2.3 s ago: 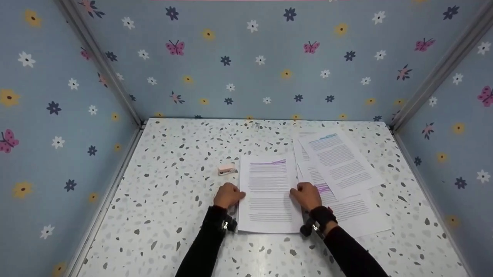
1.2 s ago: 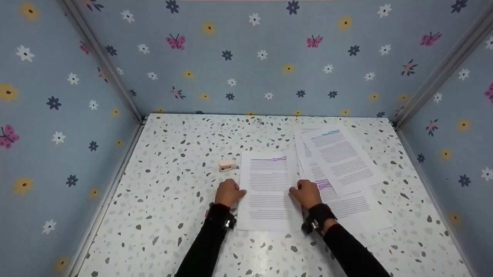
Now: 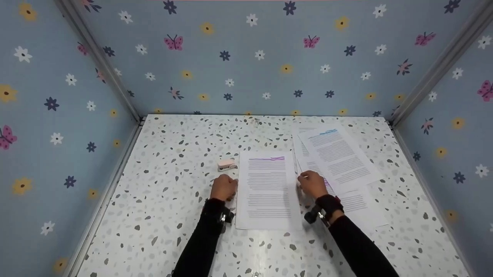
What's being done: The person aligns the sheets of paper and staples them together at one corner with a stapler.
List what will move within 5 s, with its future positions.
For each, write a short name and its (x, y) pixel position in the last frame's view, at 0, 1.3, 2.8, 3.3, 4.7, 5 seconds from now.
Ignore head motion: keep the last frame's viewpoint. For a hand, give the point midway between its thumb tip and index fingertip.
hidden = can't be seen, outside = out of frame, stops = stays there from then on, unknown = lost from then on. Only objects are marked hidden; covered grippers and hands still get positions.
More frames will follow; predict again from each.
printed sheet with blue-highlighted heading: (337, 159) (337, 159) (334, 163) (326, 178) stops
left hand: (230, 180) (228, 178) (249, 162) (276, 167) (299, 175) (299, 175)
right hand: (294, 173) (293, 169) (330, 164) (327, 179) (349, 169) (349, 166)

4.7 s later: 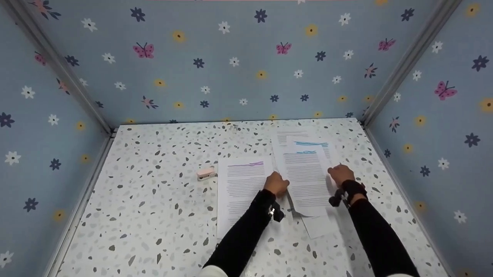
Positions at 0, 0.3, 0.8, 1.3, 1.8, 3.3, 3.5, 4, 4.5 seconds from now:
printed sheet with blue-highlighted heading: (307, 182) (309, 180) (307, 180) (309, 175) (302, 166) (251, 176) (249, 182) (249, 190) (248, 195)
left hand: (279, 179) (279, 180) (282, 182) (280, 178) (271, 169) (221, 181) (219, 188) (216, 199) (216, 203)
right hand: (326, 170) (326, 167) (326, 168) (326, 169) (318, 160) (269, 169) (269, 175) (268, 183) (267, 187)

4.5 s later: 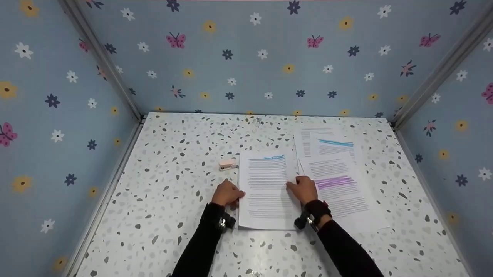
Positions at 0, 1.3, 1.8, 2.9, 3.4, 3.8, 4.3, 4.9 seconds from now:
printed sheet with purple-highlighted middle paragraph: (340, 190) (340, 190) (340, 190) (340, 190) (340, 190) (340, 190) (340, 191) (331, 187)
left hand: (236, 193) (234, 192) (234, 191) (230, 180) (230, 180) (231, 177) (255, 169) (289, 178)
right hand: (288, 182) (285, 182) (286, 174) (291, 170) (290, 171) (296, 167) (321, 176) (318, 175)

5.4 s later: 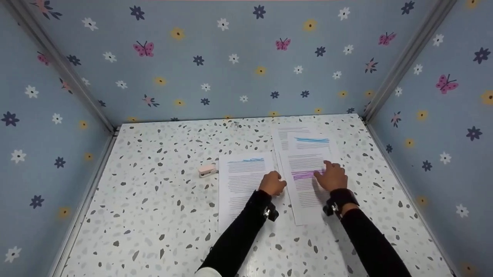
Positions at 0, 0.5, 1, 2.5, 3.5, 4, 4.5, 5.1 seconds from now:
printed sheet with purple-highlighted middle paragraph: (310, 183) (311, 184) (311, 184) (287, 162) (253, 163) (251, 170) (251, 176) (250, 183)
left hand: (278, 179) (281, 183) (279, 176) (254, 161) (221, 165) (218, 171) (219, 178) (218, 186)
right hand: (315, 164) (331, 169) (328, 175) (305, 151) (274, 152) (269, 158) (273, 164) (270, 172)

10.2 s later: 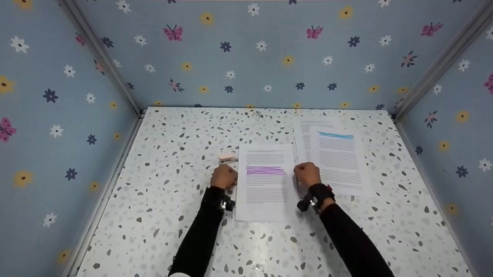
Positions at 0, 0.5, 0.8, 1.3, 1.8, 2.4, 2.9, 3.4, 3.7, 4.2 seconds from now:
printed sheet with wide blue highlight stripe: (337, 159) (337, 159) (337, 159) (337, 159) (336, 161) (334, 171) stops
left hand: (231, 173) (231, 165) (243, 159) (276, 158) (274, 160) (279, 161) (291, 164) (301, 166) stops
right hand: (291, 169) (316, 155) (347, 155) (359, 162) (348, 165) (345, 175) (345, 176) (360, 166) (355, 171) (355, 169)

